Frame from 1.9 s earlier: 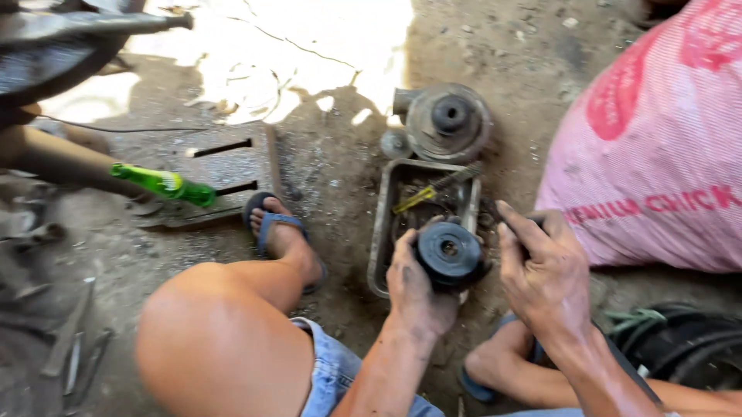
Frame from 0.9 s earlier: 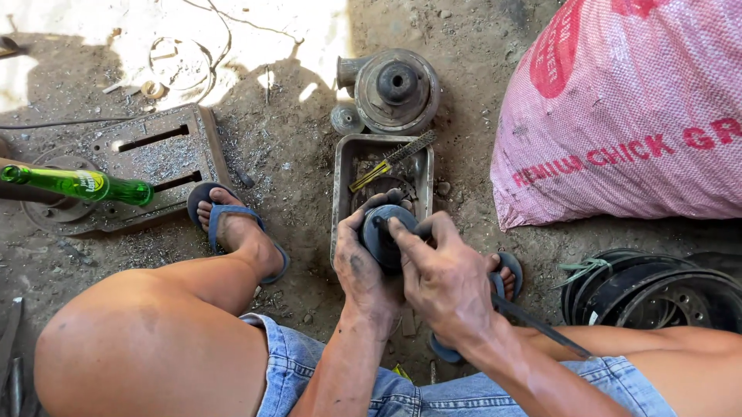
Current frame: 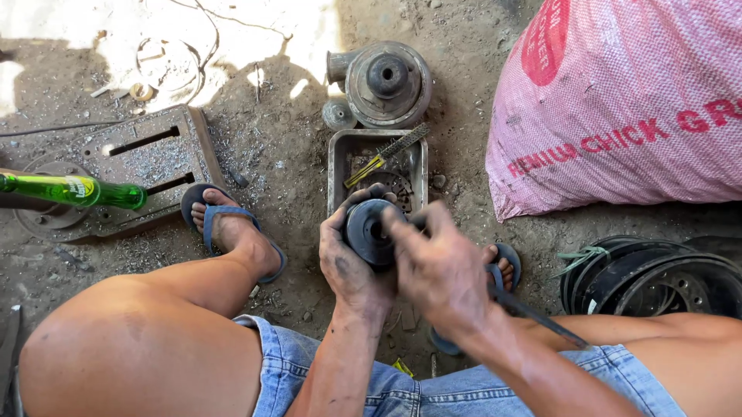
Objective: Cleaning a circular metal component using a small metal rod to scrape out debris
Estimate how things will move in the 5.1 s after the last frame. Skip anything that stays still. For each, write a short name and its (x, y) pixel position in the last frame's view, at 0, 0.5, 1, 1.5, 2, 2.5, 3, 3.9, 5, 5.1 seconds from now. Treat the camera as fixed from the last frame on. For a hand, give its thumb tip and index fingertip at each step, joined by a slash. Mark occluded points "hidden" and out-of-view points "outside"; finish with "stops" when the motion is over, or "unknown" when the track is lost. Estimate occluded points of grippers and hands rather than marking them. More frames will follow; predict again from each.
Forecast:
dark round metal pulley: (374, 231) (371, 228) (373, 230) (387, 233) (387, 223) (389, 232) (401, 231) (378, 224) (385, 238) (385, 238)
long thin metal blade: (501, 297) (500, 304) (529, 290) (554, 257) (458, 225) (461, 230) (455, 238) (557, 283) (547, 246) (550, 241)
left hand: (347, 213)/(368, 192) (342, 210)/(366, 191) (346, 214)/(370, 193) (365, 212)/(389, 191) (361, 201)/(380, 180) (366, 209)/(388, 187) (371, 206)/(387, 193) (352, 207)/(373, 188) (361, 208)/(400, 202) (363, 207)/(402, 203)
right hand: (399, 236)/(384, 206) (393, 252)/(376, 223) (405, 245)/(385, 228) (420, 246)/(403, 227) (435, 229)/(420, 211) (436, 228)/(421, 210) (436, 241)/(415, 218) (419, 246)/(413, 236) (418, 246)/(396, 222) (427, 261)/(396, 236)

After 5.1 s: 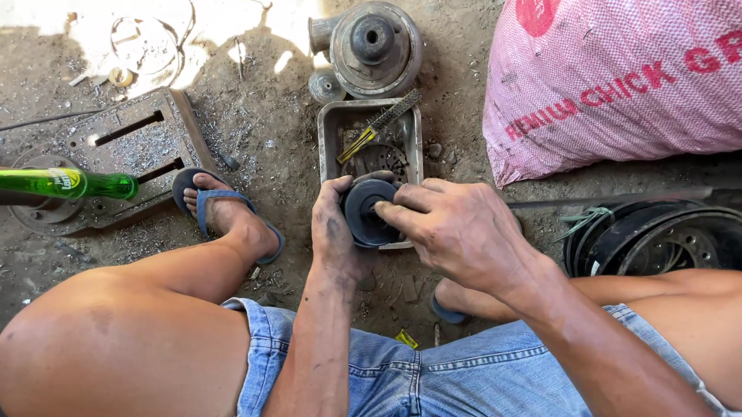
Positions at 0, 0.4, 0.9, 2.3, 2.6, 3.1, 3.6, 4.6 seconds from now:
dark round metal pulley: (372, 212) (374, 209) (377, 213) (365, 201) (363, 202) (364, 201) (370, 202) (361, 199)
long thin metal blade: (543, 204) (539, 224) (551, 199) (532, 249) (516, 246) (405, 219) (409, 204) (537, 243)
left hand: (347, 181)/(389, 174) (345, 180)/(383, 169) (356, 183)/(393, 174) (346, 176)/(374, 166) (346, 179)/(372, 170) (349, 186)/(370, 169) (354, 184)/(375, 165) (329, 180)/(363, 161)
right hand: (414, 233)/(380, 209) (406, 216)/(385, 194) (415, 217)/(393, 213) (389, 223)/(395, 220) (389, 223)/(392, 222) (398, 224)/(385, 229) (402, 203)/(385, 217) (415, 200)/(406, 211)

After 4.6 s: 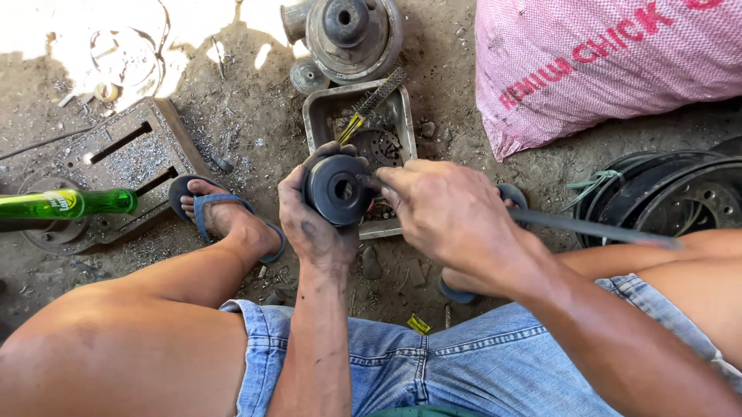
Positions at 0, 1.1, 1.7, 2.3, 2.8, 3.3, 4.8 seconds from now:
long thin metal blade: (524, 217) (491, 221) (491, 198) (480, 173) (484, 165) (497, 150) (507, 193)
left hand: (304, 173)/(338, 149) (302, 179)/(340, 156) (301, 181)/(341, 160) (310, 175)/(353, 158) (315, 176)/(344, 167) (311, 167)/(356, 154) (295, 169)/(325, 144)
right hand: (392, 184)/(386, 196) (368, 198)/(360, 178) (362, 192)/(348, 174) (359, 197)/(354, 190) (357, 190)/(361, 185) (377, 193)/(374, 177) (370, 197)/(368, 188)

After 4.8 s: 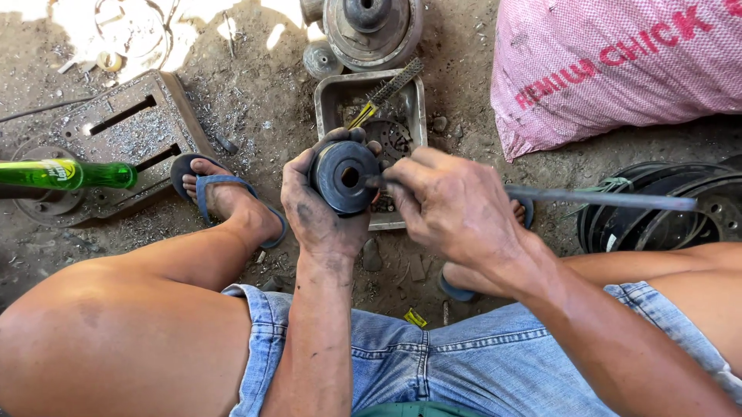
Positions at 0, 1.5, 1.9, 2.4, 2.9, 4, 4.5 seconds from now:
dark round metal pulley: (347, 176) (352, 178) (328, 169) (334, 167) (336, 164) (331, 167) (330, 167)
long thin metal blade: (533, 193) (517, 187) (559, 168) (510, 163) (555, 159) (518, 115) (574, 152)
left hand: (315, 154)/(347, 131) (318, 156)/(355, 132) (288, 153)/(320, 128) (296, 153)/(322, 133) (296, 154)/(318, 131) stops
right hand: (390, 188)/(389, 179) (381, 196)/(388, 190) (417, 146)/(396, 130) (434, 176)/(433, 179) (468, 143)/(472, 141) (443, 109)/(435, 109) (489, 133)/(491, 133)

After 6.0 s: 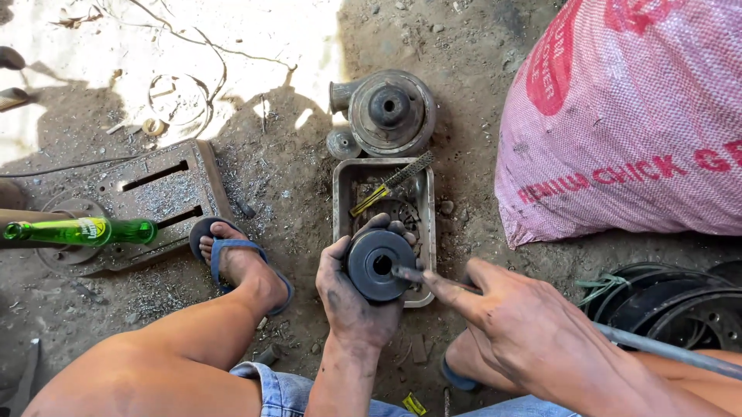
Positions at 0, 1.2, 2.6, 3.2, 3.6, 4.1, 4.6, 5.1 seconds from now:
dark round metal pulley: (381, 265) (391, 271) (394, 273) (396, 278) (397, 275) (394, 272) (398, 278) (408, 281)
long thin metal blade: (603, 331) (605, 306) (611, 313) (590, 291) (600, 309) (616, 329) (694, 326) (606, 291)
left hand: (346, 240)/(384, 217) (363, 240)/(408, 230) (363, 241)/(406, 226) (369, 244)/(416, 233) (369, 244)/(411, 231) (369, 246)/(402, 229) (364, 245)/(411, 230) (366, 253)/(424, 233)
right hand: (466, 335)/(420, 285) (472, 335)/(436, 272) (478, 337)/(429, 276) (472, 337)/(420, 283) (480, 334)/(424, 270) (478, 342)/(438, 272) (496, 259)/(449, 230) (509, 295)/(484, 270)

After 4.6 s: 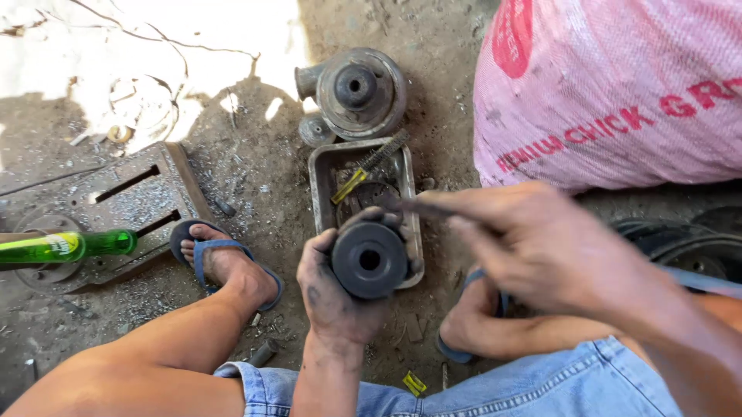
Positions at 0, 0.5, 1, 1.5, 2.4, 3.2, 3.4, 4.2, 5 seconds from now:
dark round metal pulley: (370, 259) (377, 262) (371, 235) (372, 244) (371, 256) (369, 256) (368, 257) (366, 253) (358, 252)
long thin metal blade: (655, 273) (572, 249) (594, 251) (575, 234) (549, 290) (556, 311) (572, 315) (573, 323) (577, 321)
left hand: (331, 230)/(378, 210) (331, 239)/(388, 211) (331, 217)/(372, 211) (337, 222)/(384, 212) (345, 231)/(380, 215) (340, 231)/(377, 217) (338, 231)/(376, 216) (332, 232)/(368, 215) (326, 235)/(360, 211)
right hand: (458, 229)/(409, 205) (477, 265)/(453, 242) (455, 264)/(434, 247) (456, 255)/(437, 245) (434, 318)/(377, 252) (430, 305)/(371, 272) (429, 301)/(368, 275) (411, 290)/(365, 273) (419, 293)/(372, 270)

